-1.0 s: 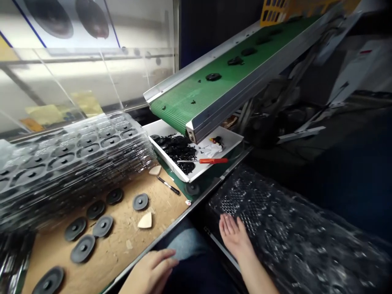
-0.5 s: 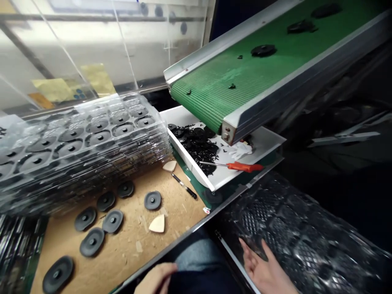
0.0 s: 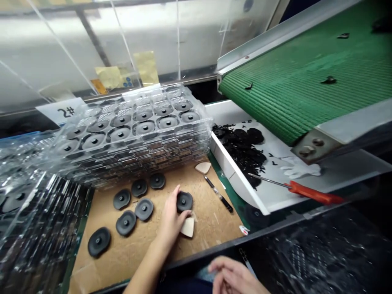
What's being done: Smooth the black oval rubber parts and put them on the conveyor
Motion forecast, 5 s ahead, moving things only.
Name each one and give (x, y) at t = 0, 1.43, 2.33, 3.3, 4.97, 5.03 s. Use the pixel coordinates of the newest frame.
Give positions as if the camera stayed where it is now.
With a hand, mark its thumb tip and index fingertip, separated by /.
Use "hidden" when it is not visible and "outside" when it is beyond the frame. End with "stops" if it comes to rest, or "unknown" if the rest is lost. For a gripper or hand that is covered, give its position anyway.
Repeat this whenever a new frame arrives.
black oval rubber part: (184, 202) (131, 266) outside (133, 279) hidden outside
cream triangular sanding pad: (188, 227) outside outside outside outside (115, 270)
left hand: (187, 209)/(180, 186) (112, 282)/(132, 244) outside/(146, 279) outside/(132, 264) unknown
right hand: (217, 256)/(206, 259) outside/(92, 291) outside outside outside (132, 272)/(116, 275)

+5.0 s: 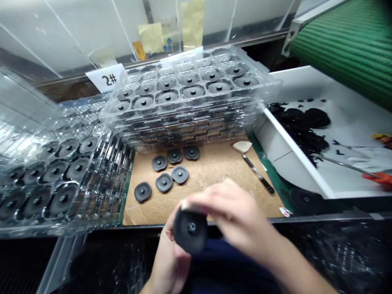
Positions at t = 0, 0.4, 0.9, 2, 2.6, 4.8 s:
black oval rubber part: (190, 229) (185, 219) (193, 213) (190, 246) (181, 230) hidden
cream triangular sanding pad: (187, 205) (215, 204) (174, 221) (179, 230) (215, 199) (218, 197)
left hand: (181, 250)/(184, 207) (173, 232)/(179, 198) (188, 234)/(192, 209) (173, 251)/(187, 214) (169, 241)/(176, 204) unknown
right hand: (205, 209)/(187, 209) (213, 208)/(203, 199) (198, 237)/(181, 225) (209, 227)/(189, 219) (218, 206)/(207, 198) (223, 178)/(218, 182)

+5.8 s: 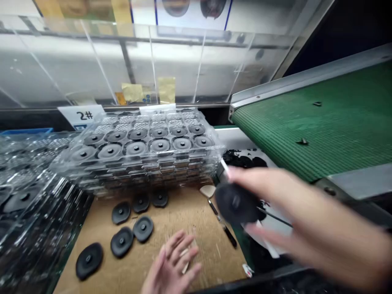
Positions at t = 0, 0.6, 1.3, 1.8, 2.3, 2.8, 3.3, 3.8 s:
cream triangular sanding pad: (186, 260) (186, 260) (186, 260) (186, 260) (186, 260) (186, 260) (182, 255) outside
black oval rubber part: (236, 203) outside outside outside outside outside outside outside
right hand: (250, 211)/(234, 163) outside/(187, 288) outside outside outside outside/(158, 285) (178, 278)/(173, 257) outside/(143, 289)

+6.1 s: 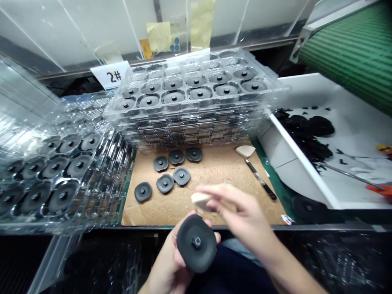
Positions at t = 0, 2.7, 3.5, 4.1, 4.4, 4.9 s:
cream triangular sanding pad: (202, 200) (190, 207) (189, 215) (193, 219) (218, 194) (219, 197)
black oval rubber part: (197, 243) (202, 236) (199, 242) (205, 252) (199, 242) (208, 239)
left hand: (191, 249)/(196, 213) (184, 236)/(197, 209) (201, 231)/(204, 216) (205, 245)/(213, 232) (180, 243)/(202, 214) (214, 264)/(180, 203)
right hand: (210, 207)/(197, 199) (213, 219)/(197, 214) (210, 228)/(192, 216) (209, 232)/(191, 229) (221, 192)/(212, 187) (227, 221)/(219, 214)

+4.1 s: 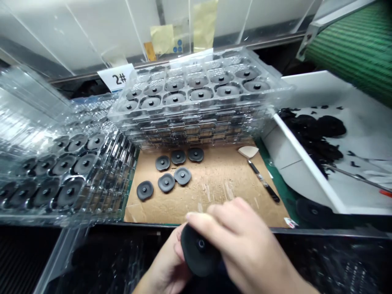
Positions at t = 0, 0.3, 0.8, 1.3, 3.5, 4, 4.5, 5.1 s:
cream triangular sanding pad: (190, 216) (218, 193) (219, 196) stops
black oval rubber part: (200, 248) (195, 238) (204, 235) (209, 263) hidden hidden hidden hidden
left hand: (200, 241)/(209, 229) (176, 238)/(198, 212) (209, 260)/(177, 201) (219, 293)/(195, 203) unknown
right hand: (202, 228)/(186, 225) (220, 190)/(211, 186) (226, 220)/(218, 212) (216, 266)/(208, 261) (319, 141)/(310, 132) (277, 111)/(281, 106) unknown

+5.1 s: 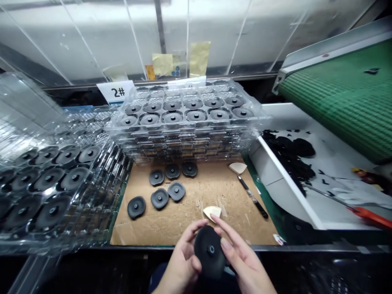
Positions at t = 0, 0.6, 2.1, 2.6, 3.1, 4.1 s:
cream triangular sanding pad: (213, 212) (207, 217) (217, 229) (169, 274) (200, 215) (203, 267)
black oval rubber part: (210, 252) (176, 235) (194, 256) hidden hidden (190, 248)
left hand: (196, 262)/(205, 220) (163, 241)/(170, 217) (173, 263)/(196, 228) unknown
right hand: (225, 237)/(212, 217) (211, 219)/(204, 212) (222, 231)/(213, 223) (196, 269)/(182, 267) (207, 222)/(191, 222) (212, 254)/(193, 249)

